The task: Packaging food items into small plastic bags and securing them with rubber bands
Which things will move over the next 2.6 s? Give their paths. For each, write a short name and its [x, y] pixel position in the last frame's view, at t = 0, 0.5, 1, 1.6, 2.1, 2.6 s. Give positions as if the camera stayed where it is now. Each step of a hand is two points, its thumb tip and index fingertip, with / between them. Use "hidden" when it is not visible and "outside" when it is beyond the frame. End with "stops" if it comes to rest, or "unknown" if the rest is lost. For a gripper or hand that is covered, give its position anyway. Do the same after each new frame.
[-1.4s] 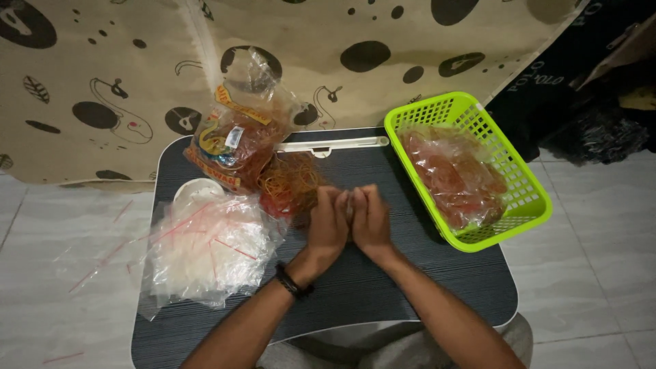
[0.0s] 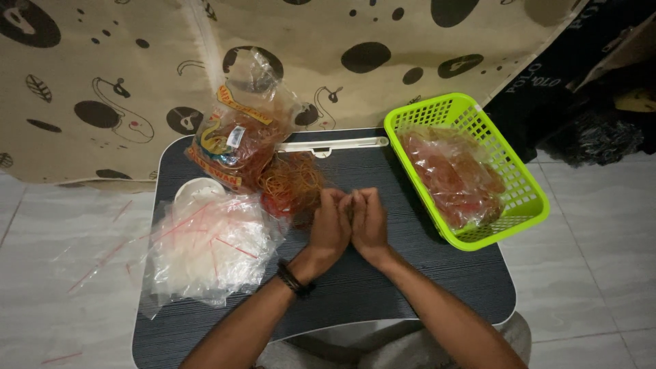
small clear bag of rubber bands: [350, 210] [349, 209] [348, 207] [354, 210] [467, 180] [462, 177]
left hand: [343, 200]/[343, 196] [336, 194]/[336, 193] [327, 191]/[331, 194] [335, 191]/[335, 187] stops
right hand: [363, 196]/[356, 202] [366, 191]/[359, 196] [369, 186]/[360, 196] [374, 185]/[368, 189] [459, 172]/[478, 148] [462, 156]/[469, 141]

